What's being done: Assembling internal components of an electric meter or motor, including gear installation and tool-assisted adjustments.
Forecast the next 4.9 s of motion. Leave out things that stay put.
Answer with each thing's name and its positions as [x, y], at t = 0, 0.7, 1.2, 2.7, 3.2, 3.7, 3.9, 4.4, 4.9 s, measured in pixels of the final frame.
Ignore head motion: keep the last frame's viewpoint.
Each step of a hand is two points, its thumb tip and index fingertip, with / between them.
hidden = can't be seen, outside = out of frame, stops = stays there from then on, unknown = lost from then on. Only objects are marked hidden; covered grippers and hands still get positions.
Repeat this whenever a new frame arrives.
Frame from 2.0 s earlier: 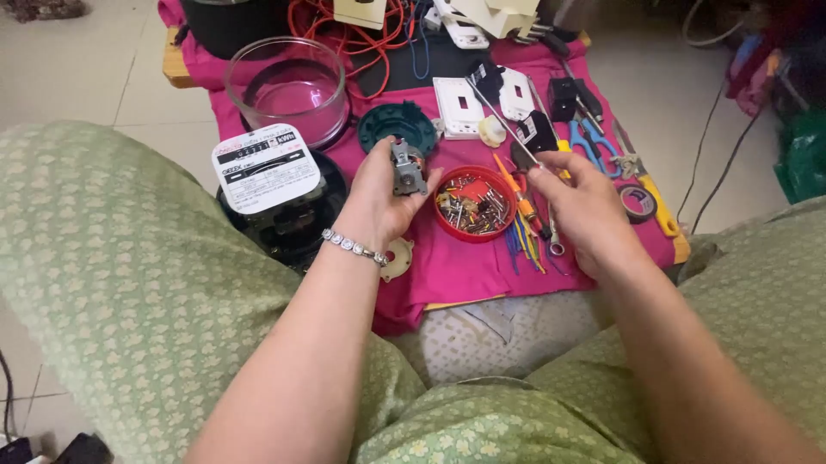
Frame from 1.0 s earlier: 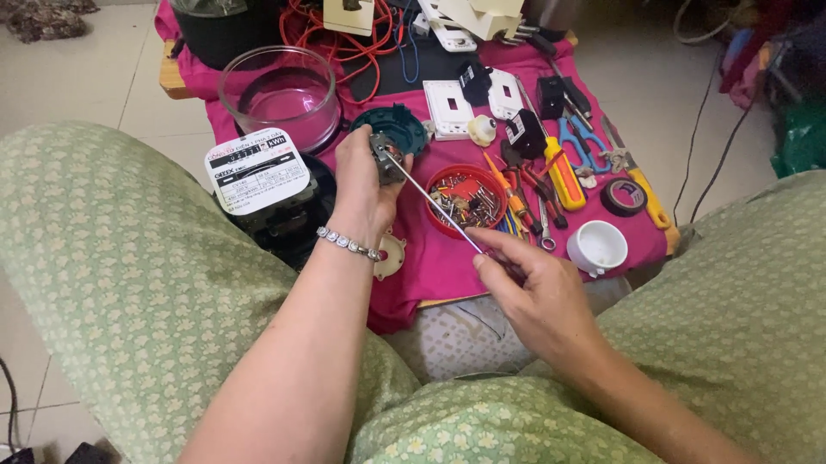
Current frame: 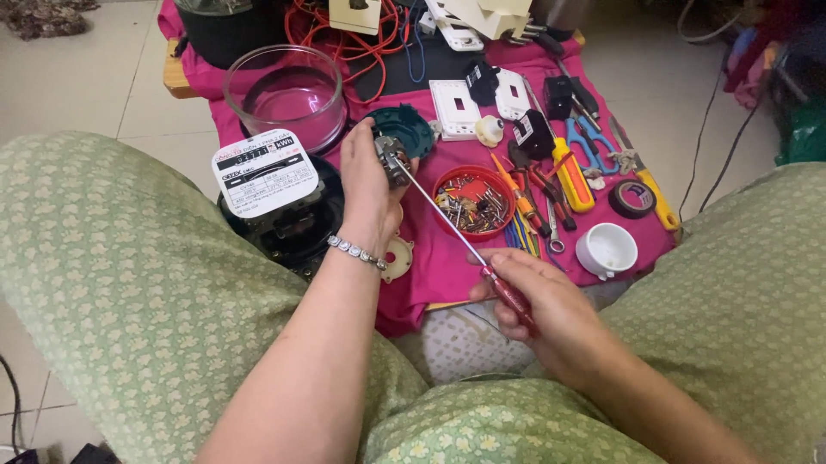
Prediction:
right hand: [497, 261]/[473, 263] [479, 278]/[477, 268] [482, 274]/[478, 270] [492, 261]/[465, 276] [488, 263]/[469, 282] [492, 265]/[480, 280] [496, 260]/[464, 280] [494, 262]/[460, 287] [492, 265]/[460, 291]

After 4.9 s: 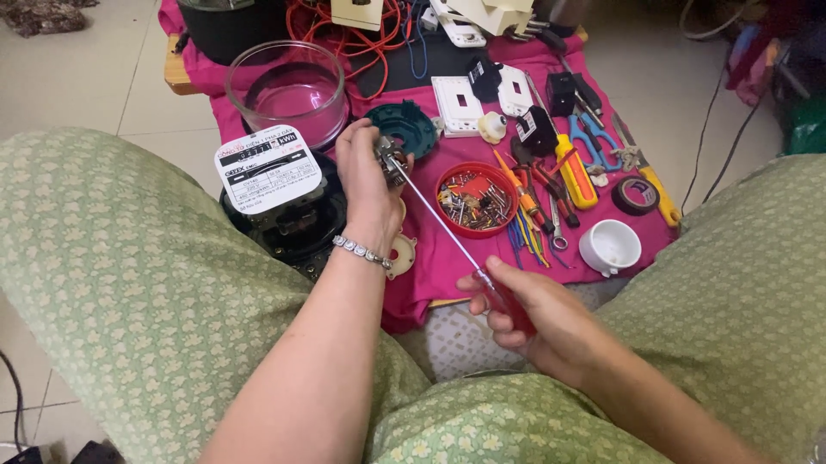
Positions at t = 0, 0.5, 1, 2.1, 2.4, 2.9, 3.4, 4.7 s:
left hand: [369, 133]/[366, 118] [356, 126]/[369, 115] [356, 127]/[369, 118] [357, 129]/[368, 121] [358, 130]/[369, 122] [359, 131]/[371, 121] [389, 126]/[372, 119] [393, 138]/[380, 122]
right hand: [493, 261]/[461, 288] [497, 259]/[463, 287] [496, 262]/[463, 289] [485, 269]/[479, 273] [495, 259]/[469, 280] [496, 260]/[467, 280] [493, 255]/[480, 260] [477, 274]/[453, 263]

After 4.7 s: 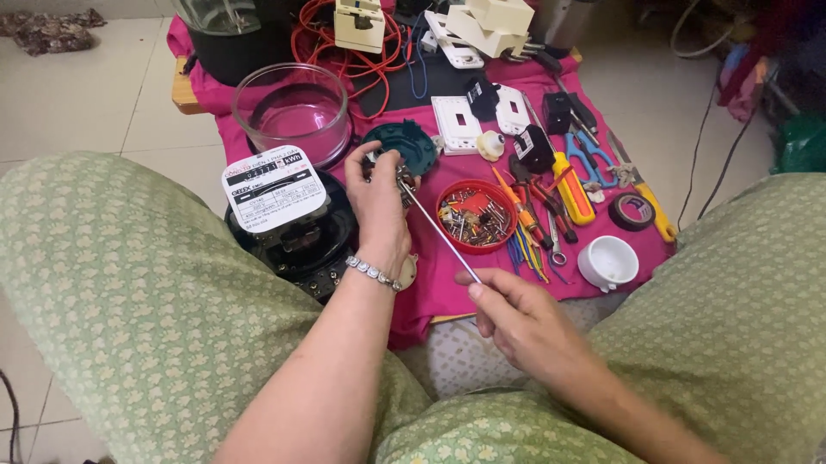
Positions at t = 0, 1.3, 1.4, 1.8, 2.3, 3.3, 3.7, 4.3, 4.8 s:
small grey metal electric motor: [398, 182] [403, 178] [401, 177] [403, 180] [431, 182] [469, 186] [458, 196] [419, 184] [415, 180]
long screwdriver with red handle: [465, 264] [465, 271] [465, 272] [487, 238] [480, 214] [511, 182] [508, 169] [482, 198] [477, 237]
left hand: [393, 156]/[380, 141] [388, 152]/[377, 139] [383, 149]/[374, 135] [381, 143]/[387, 157] [414, 153]/[418, 148] [450, 152]/[453, 155] [448, 151]/[443, 164] [392, 145]/[409, 168] [388, 137]/[394, 163]
right hand: [477, 290]/[453, 279] [484, 283]/[445, 289] [480, 283]/[450, 293] [478, 260]/[473, 263] [468, 198]/[456, 216] [488, 176]/[494, 191] [476, 191]/[486, 185] [477, 243]/[473, 221] [492, 282]/[487, 259]

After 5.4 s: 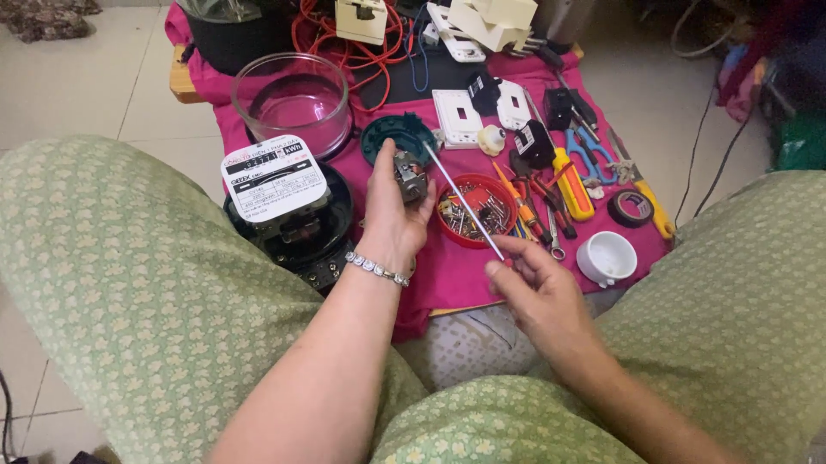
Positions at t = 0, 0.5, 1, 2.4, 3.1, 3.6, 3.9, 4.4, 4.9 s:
small grey metal electric motor: [409, 177] [392, 170] [398, 171] [399, 169] [402, 168] [408, 169] stops
long screwdriver with red handle: [481, 229] [470, 240] [468, 243] [470, 246] [477, 243] [495, 234] [498, 233] [502, 234] [504, 235]
left hand: [387, 133]/[394, 160] [360, 142]/[386, 147] [370, 144]/[387, 147] [372, 142]/[387, 145] [390, 132]/[373, 142] [405, 130]/[386, 136] [407, 129]/[388, 131] [407, 134]/[390, 129] [411, 136]/[394, 128]
right hand: [494, 270]/[492, 240] [488, 290]/[485, 257] [485, 287]/[480, 255] [489, 287]/[482, 257] [502, 267]/[490, 252] [529, 262]/[513, 247] [529, 264]/[513, 250] [531, 261]/[519, 247] [535, 263]/[521, 249]

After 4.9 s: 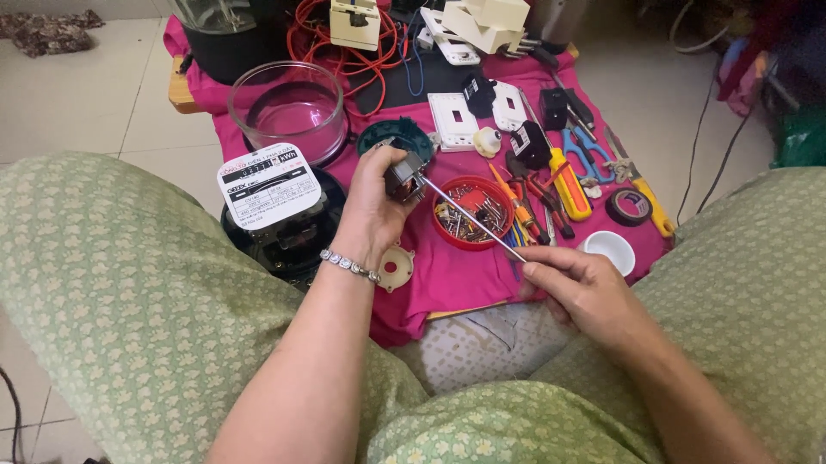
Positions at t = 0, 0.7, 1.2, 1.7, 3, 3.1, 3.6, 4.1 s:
long screwdriver with red handle: [499, 241] [497, 242] [497, 244] [496, 248] stops
right hand: [530, 269]/[517, 255] [531, 271]/[516, 256] [528, 275]/[514, 257] [528, 272]/[511, 260] [518, 270]/[513, 271] stops

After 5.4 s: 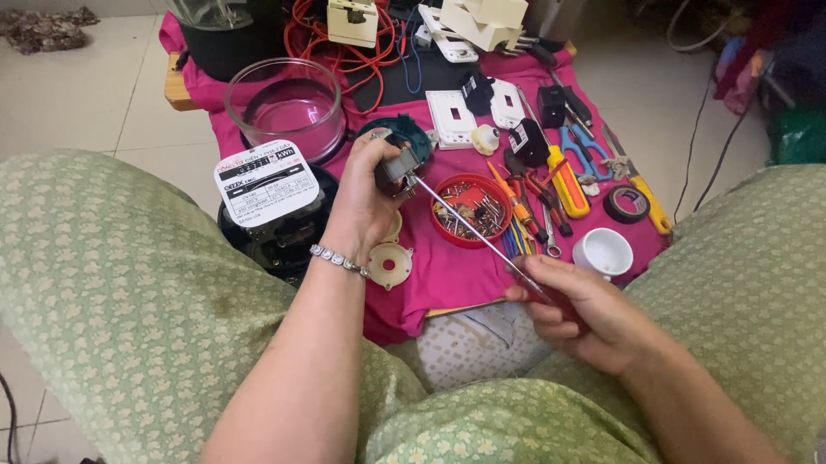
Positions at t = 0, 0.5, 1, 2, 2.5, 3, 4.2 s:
long screwdriver with red handle: [498, 253] [497, 255] [495, 259] [482, 245] [479, 246] [472, 261] [467, 267]
left hand: [397, 147]/[384, 126] [395, 146]/[384, 126] [385, 149]/[396, 138] [384, 133]/[383, 130] [384, 140]/[387, 131] [383, 141]/[385, 137] [384, 150]/[382, 142]
right hand: [531, 267]/[514, 273] [529, 263]/[510, 263] [526, 269]/[497, 271] [507, 273]/[502, 258] [501, 284]/[494, 261] [504, 278]/[479, 273] [504, 281]/[477, 288]

